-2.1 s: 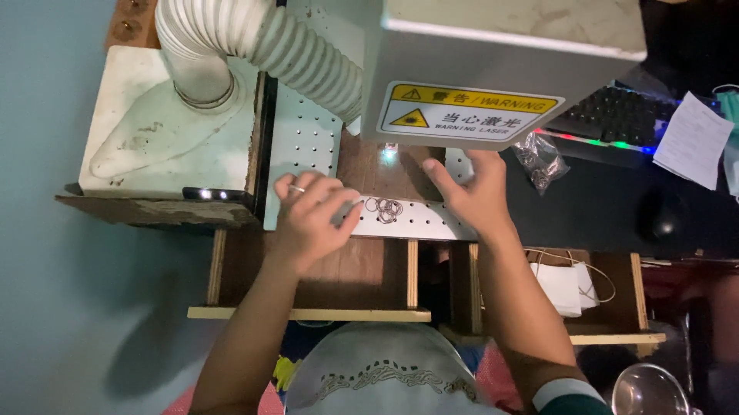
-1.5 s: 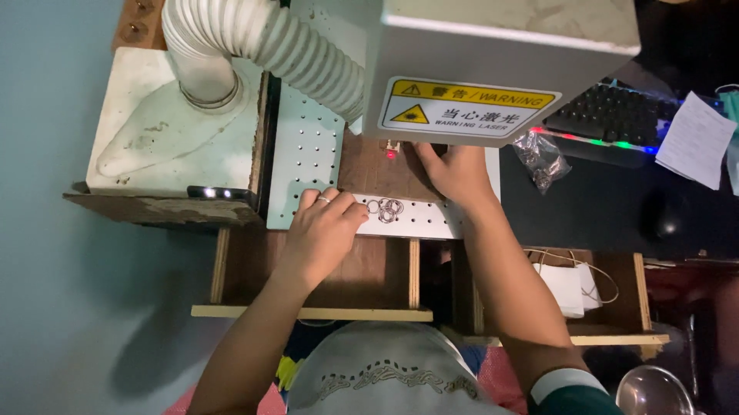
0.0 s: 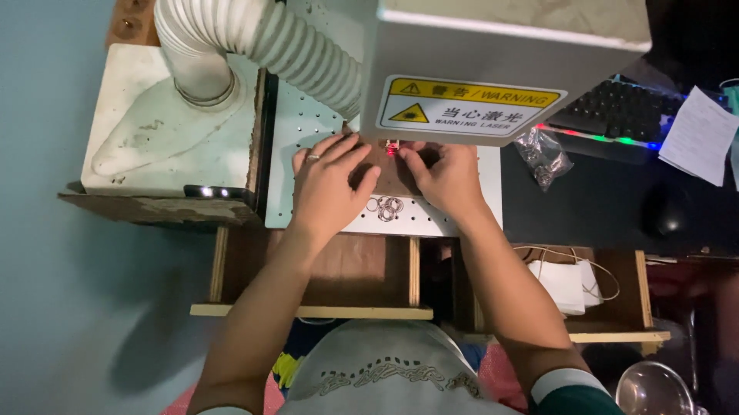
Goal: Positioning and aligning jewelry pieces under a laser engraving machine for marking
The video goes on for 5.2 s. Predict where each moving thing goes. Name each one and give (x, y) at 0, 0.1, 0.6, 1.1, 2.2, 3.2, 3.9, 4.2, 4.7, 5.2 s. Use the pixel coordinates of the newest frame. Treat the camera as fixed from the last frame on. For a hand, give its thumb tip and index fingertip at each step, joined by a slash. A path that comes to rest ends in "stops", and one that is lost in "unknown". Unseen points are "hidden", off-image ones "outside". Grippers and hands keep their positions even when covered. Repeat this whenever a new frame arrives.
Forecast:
left hand: (377, 170)/(368, 149) (376, 159)/(370, 146) (380, 152)/(377, 153) (364, 171)/(350, 137) (356, 198)/(340, 150) (356, 199)/(337, 148) (353, 199)/(342, 148) (354, 196)/(354, 160) (367, 214)/(366, 214) (369, 205)/(365, 207)
right hand: (408, 156)/(414, 154) (405, 153)/(410, 151) (400, 152)/(411, 150) (426, 163)/(443, 155) (426, 207)/(443, 163) (423, 208)/(447, 163) (425, 168)/(440, 133) (403, 146)/(405, 147) (416, 136)/(418, 121) (379, 213)/(371, 208)

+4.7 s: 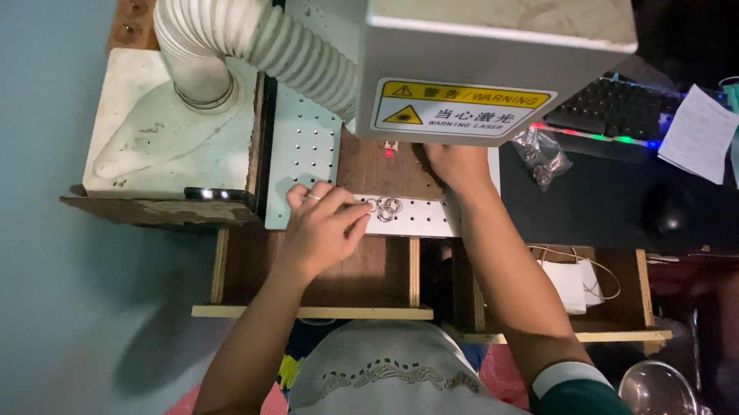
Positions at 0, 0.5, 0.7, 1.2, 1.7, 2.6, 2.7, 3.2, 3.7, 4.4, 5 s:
small metal ring: (372, 205) (373, 203) (379, 209) (398, 148) (390, 149) stops
left hand: (367, 214)/(366, 214) (368, 205)/(364, 207) (374, 207)/(377, 204) (374, 174)/(366, 160) (381, 156)/(377, 151) (379, 152)/(376, 152) (380, 151)/(377, 151) (358, 202)/(334, 148) (362, 201)/(339, 155) stops
right hand: (415, 136)/(417, 121) (379, 212)/(370, 208) (381, 207)/(380, 209) (409, 158)/(410, 155) (401, 158)/(402, 153) (398, 158)/(398, 158) (399, 159)/(398, 158) (424, 206)/(441, 157) (432, 205)/(438, 165) (436, 202)/(439, 159) (437, 204)/(441, 166)

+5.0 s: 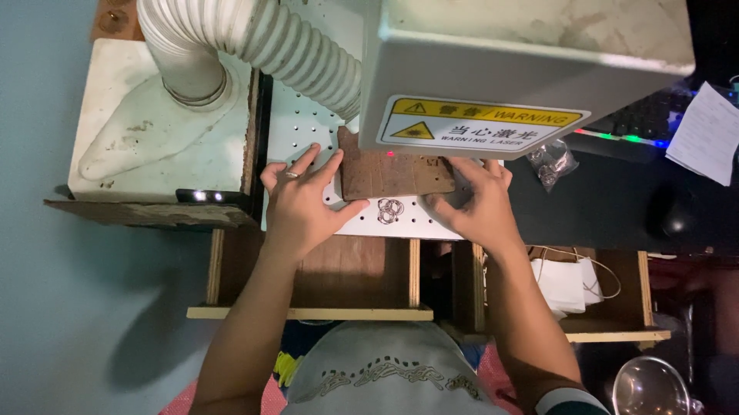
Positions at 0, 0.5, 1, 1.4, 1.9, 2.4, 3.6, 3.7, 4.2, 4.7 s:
small metal ring: (391, 153) (391, 153) (391, 153) (391, 153) (391, 153) (394, 143) (500, 353) (499, 358) (491, 358) hidden
left hand: (362, 204)/(339, 154) (363, 204)/(338, 154) (363, 205)/(336, 153) (362, 205)/(334, 152) (363, 208)/(337, 151) (354, 196)/(334, 174) (465, 341)/(481, 329) (467, 342)/(482, 329) (466, 331)/(474, 329) (431, 282)/(440, 277)
right hand: (438, 206)/(443, 166) (439, 207)/(443, 164) (437, 205)/(447, 157) (441, 204)/(453, 153) (444, 161)/(445, 118) (396, 152)/(399, 150) (490, 337)/(495, 321) (493, 342)/(495, 325) (488, 339)/(495, 327) (462, 278)/(472, 281)

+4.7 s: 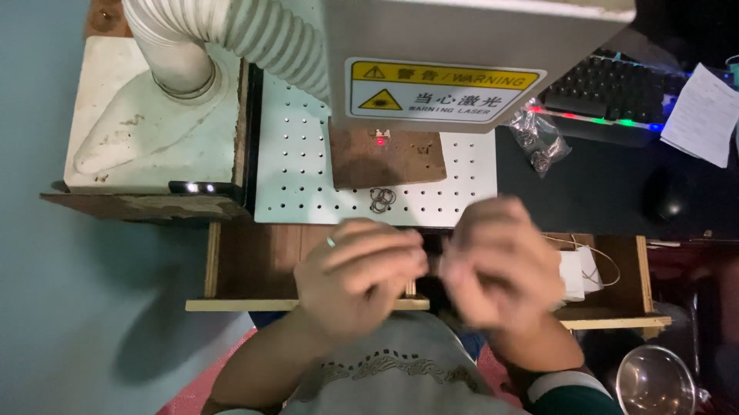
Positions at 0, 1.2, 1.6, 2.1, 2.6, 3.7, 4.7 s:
small metal ring: hidden (382, 204) (386, 212) (390, 202) (393, 144) (383, 143) (382, 140)
left hand: (415, 261)/(424, 257) (369, 207)/(369, 205) (378, 208)/(381, 205) (382, 204)/(387, 198) (386, 177)/(363, 144) (374, 146)/(378, 141) (373, 140)/(377, 140)
right hand: (445, 256)/(456, 259) (393, 210)/(393, 202) (389, 216)/(393, 207) (391, 202)/(387, 203) (402, 149)/(401, 142) (395, 143)/(402, 132) (388, 144)/(384, 135)

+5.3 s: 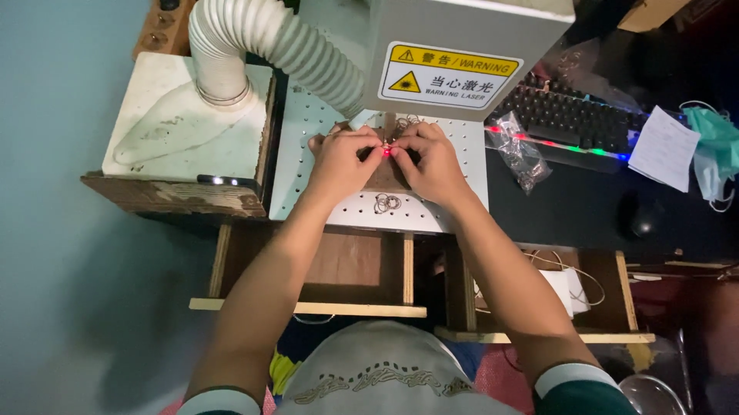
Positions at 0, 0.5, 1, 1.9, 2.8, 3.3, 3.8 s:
left hand: (379, 150)/(383, 154) (380, 152)/(383, 157) (381, 152)/(383, 148) (381, 154)/(382, 149) (358, 191)/(341, 151) stops
right hand: (394, 151)/(392, 149) (390, 153)/(391, 144) (396, 151)/(397, 152) (393, 152)/(395, 150) (415, 197)/(429, 157) stops

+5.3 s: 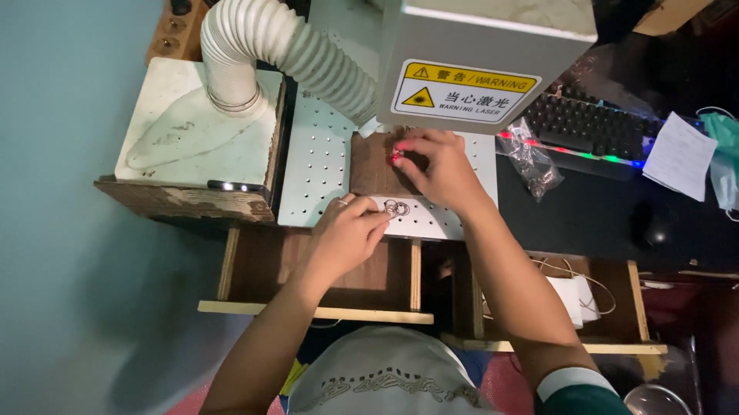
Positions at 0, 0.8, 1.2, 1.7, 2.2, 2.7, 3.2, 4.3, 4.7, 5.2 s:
small metal ring: (388, 211) (394, 186) (396, 158) (396, 159) (397, 156) (397, 156) (397, 156) (398, 155) (412, 142) (413, 145)
left hand: (385, 224)/(388, 222) (385, 183)/(391, 183) (386, 159)/(388, 155) (390, 153)/(393, 151) (373, 197)/(346, 151) (368, 200)/(351, 159) (367, 199)/(351, 159) (394, 213)/(393, 212) (386, 211)/(385, 210) (393, 212)/(393, 204)
right hand: (396, 162)/(396, 149) (394, 188)/(395, 189) (407, 159)/(406, 154) (404, 159)/(405, 154) (427, 191)/(445, 158) (429, 205)/(438, 164) (430, 205)/(438, 163) (411, 159)/(404, 144) (425, 151)/(419, 147) (438, 152)/(437, 145)

